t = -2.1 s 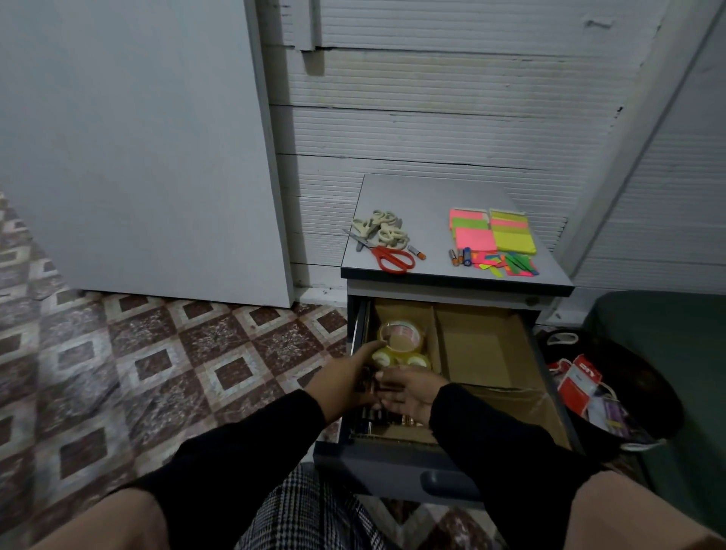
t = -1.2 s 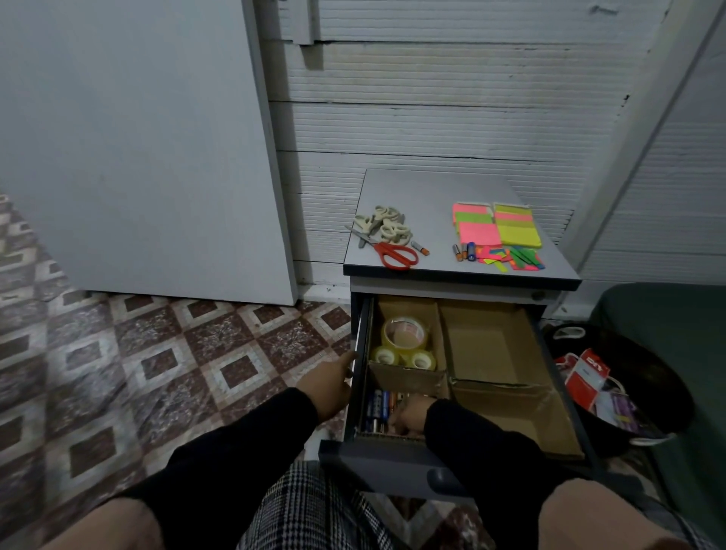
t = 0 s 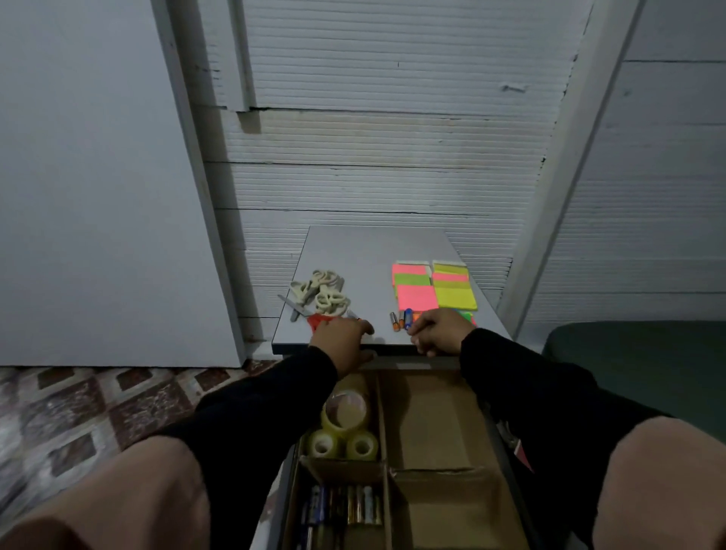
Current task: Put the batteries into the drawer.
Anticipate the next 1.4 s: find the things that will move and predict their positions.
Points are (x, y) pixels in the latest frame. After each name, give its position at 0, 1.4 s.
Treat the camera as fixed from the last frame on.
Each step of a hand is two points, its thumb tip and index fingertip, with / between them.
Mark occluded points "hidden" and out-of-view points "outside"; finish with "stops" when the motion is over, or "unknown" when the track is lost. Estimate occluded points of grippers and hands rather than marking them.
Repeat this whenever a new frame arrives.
left hand: (374, 348)/(370, 325) (400, 329)/(387, 318)
right hand: (421, 343)/(413, 338) (397, 324)/(399, 303)

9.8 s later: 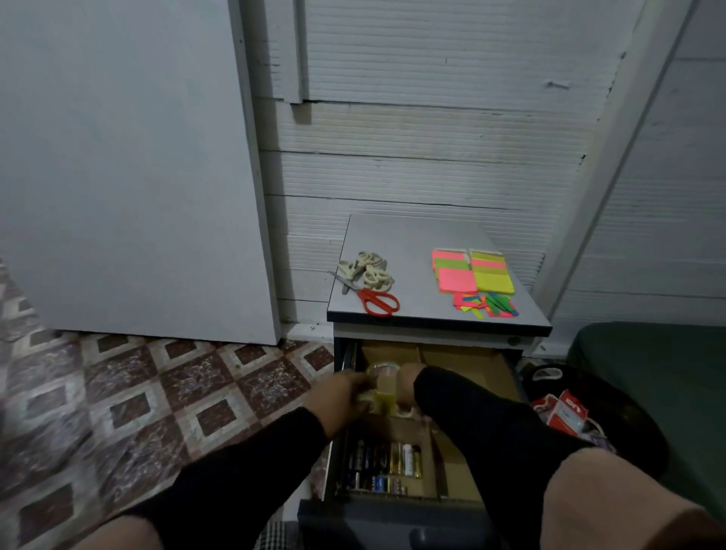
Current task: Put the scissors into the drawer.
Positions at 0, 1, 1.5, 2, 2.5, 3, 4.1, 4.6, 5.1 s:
white-handled scissors: hidden hidden hidden (397, 264) (421, 323) (453, 402) (435, 416) stops
white-handled scissors: hidden (364, 262) (367, 262) (373, 253) (385, 300) (401, 380) (403, 381) (413, 381) (436, 377)
left hand: (370, 395)/(375, 378) (355, 264)/(354, 262) (358, 261)/(350, 252) (373, 269)/(372, 261) (387, 324)/(381, 314) (403, 408)/(397, 397) (402, 404)/(399, 387) (410, 405)/(406, 389) (432, 401)/(431, 389)
right hand: (401, 394)/(399, 393) (370, 273)/(379, 257) (375, 281)/(384, 265) (395, 275)/(405, 256) (422, 345)/(428, 316) (462, 426)/(467, 396) (445, 408)/(447, 407) (431, 401)/(426, 409) (437, 396)/(437, 395)

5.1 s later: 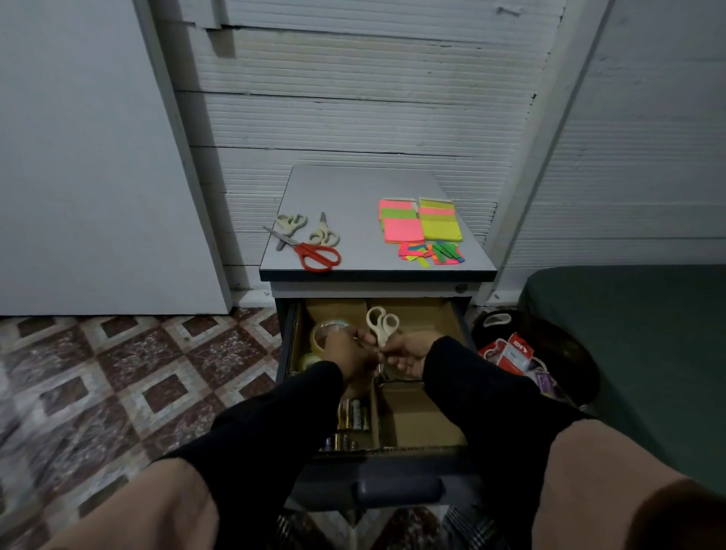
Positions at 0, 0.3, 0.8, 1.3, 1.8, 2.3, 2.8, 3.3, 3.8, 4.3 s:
red-handled scissors: (310, 252) (310, 252) (310, 252) (310, 252) (310, 252) (310, 252) (310, 252) (317, 248) (328, 235) (373, 260)
white-handled scissors: (382, 331) (395, 330) (401, 356) (399, 362) stops
white-handled scissors: (289, 227) (289, 227) (289, 227) (289, 227) (289, 227) (289, 227) (289, 227) (297, 226) (297, 228) (314, 256)
left hand: (377, 355)/(374, 343) (358, 351)/(354, 335) (330, 352)/(319, 337) (328, 359)/(319, 343) (329, 321)/(326, 313) (305, 274)/(304, 267) (275, 242)/(281, 236) (274, 236)/(275, 233) (276, 252)/(268, 259) (305, 295)/(299, 294)
right hand: (382, 349)/(382, 349) (402, 351)/(394, 350) (412, 351)/(410, 351) (416, 364)/(419, 370) (385, 321)/(381, 318) (354, 257)/(345, 255) (301, 272)/(322, 246) (321, 265)/(337, 239) (333, 257)/(346, 228) (374, 291)/(393, 262)

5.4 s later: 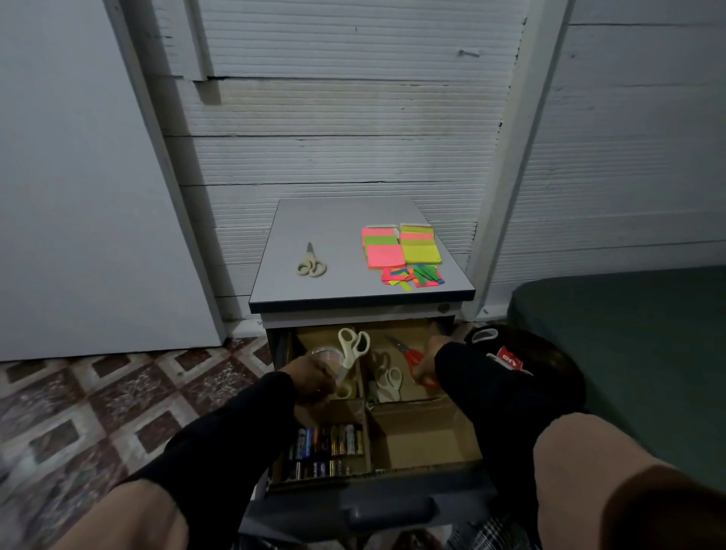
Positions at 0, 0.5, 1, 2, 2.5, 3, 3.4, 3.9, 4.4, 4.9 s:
red-handled scissors: (413, 357) (410, 372) (410, 380) (415, 391) stops
white-handled scissors: (351, 350) (357, 352) (357, 354) (395, 365) (410, 353) (413, 360) hidden hidden hidden hidden
left hand: (334, 384)/(336, 383) (340, 384)/(343, 379) (341, 385)/(342, 383) (375, 361)/(376, 371) (332, 371)/(331, 376) (328, 376)/(327, 380) (317, 350)/(321, 351) (284, 301)/(284, 277) (274, 309)/(284, 275) (276, 299)/(287, 275)
right hand: (415, 377)/(428, 368) (411, 387)/(418, 386) (411, 380)/(420, 381) (407, 363)/(401, 365) (408, 364)/(409, 368) (415, 377)/(414, 375) (393, 345)/(386, 349) (342, 277)/(329, 283) (332, 275)/(322, 270) (308, 288)/(313, 274)

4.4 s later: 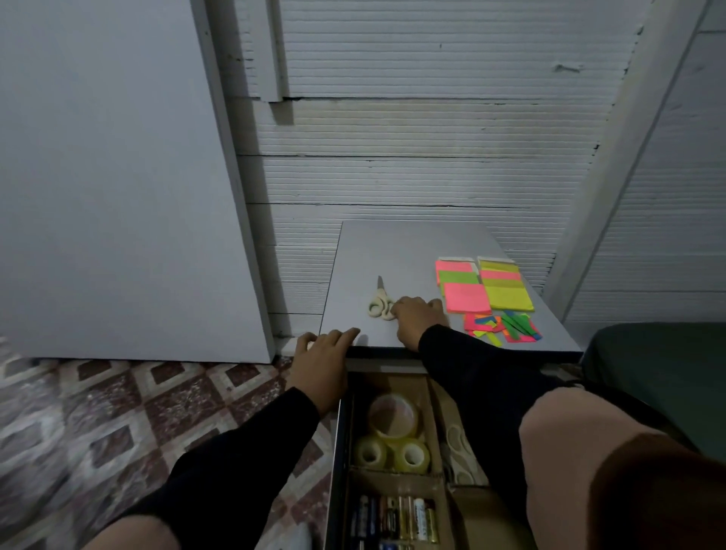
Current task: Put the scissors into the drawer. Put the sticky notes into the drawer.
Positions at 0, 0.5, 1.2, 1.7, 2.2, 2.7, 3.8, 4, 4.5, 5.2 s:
white-handled scissors: (381, 303) (387, 317) (443, 361) (479, 411) (470, 425) (454, 434) (455, 446) stops
left hand: (344, 356)/(356, 317) (346, 345)/(359, 316) (392, 383)/(405, 340) (431, 440)/(443, 394) (419, 445)/(432, 410) (416, 437)/(430, 403) (463, 332)/(471, 322) (449, 303)/(466, 293) (461, 299)/(464, 276) (448, 273)/(444, 271)
right hand: (407, 319)/(394, 310) (380, 332)/(384, 315) (458, 388)/(457, 365) (507, 451)/(490, 414) (490, 463)/(490, 438) (477, 455)/(481, 430) (496, 360)/(493, 361) (508, 331)/(504, 333) (515, 292)/(502, 268) (522, 271)/(514, 262)

